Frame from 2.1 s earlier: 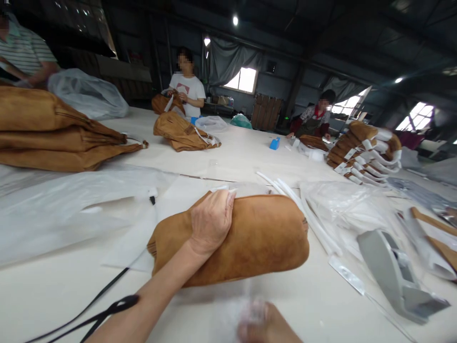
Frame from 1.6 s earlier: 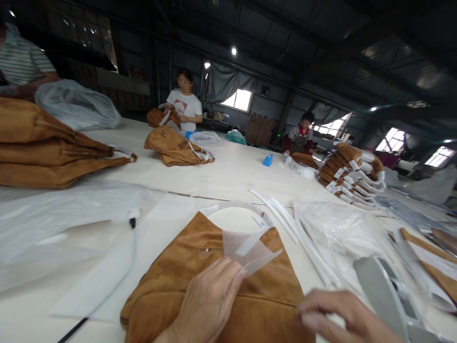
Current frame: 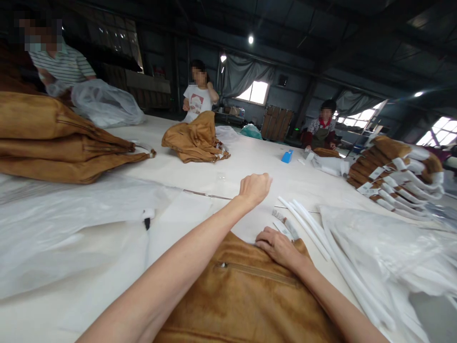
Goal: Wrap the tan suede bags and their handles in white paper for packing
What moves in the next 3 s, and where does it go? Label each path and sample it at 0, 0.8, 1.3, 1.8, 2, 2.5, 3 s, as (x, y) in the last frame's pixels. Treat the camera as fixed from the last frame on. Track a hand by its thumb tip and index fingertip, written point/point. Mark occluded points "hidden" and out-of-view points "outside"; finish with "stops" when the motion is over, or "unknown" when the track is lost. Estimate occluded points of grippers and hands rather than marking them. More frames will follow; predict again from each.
tan suede bag: (246, 295) outside (252, 328) (256, 340) outside outside (254, 335)
narrow white paper strip: (253, 219) (264, 293) (274, 285) stops
left hand: (270, 179)/(266, 182) (261, 321)/(257, 329) outside/(214, 328) outside outside outside outside
right hand: (258, 243)/(258, 248) outside/(309, 339) outside outside outside outside outside

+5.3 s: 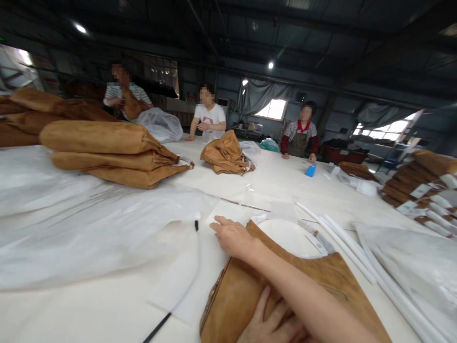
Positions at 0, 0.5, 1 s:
tan suede bag: (289, 295) (287, 299) (284, 303)
white paper sheet: (200, 262) (216, 235) (218, 283)
right hand: (219, 237)/(209, 233) (209, 232)/(206, 228) (295, 243)/(283, 248)

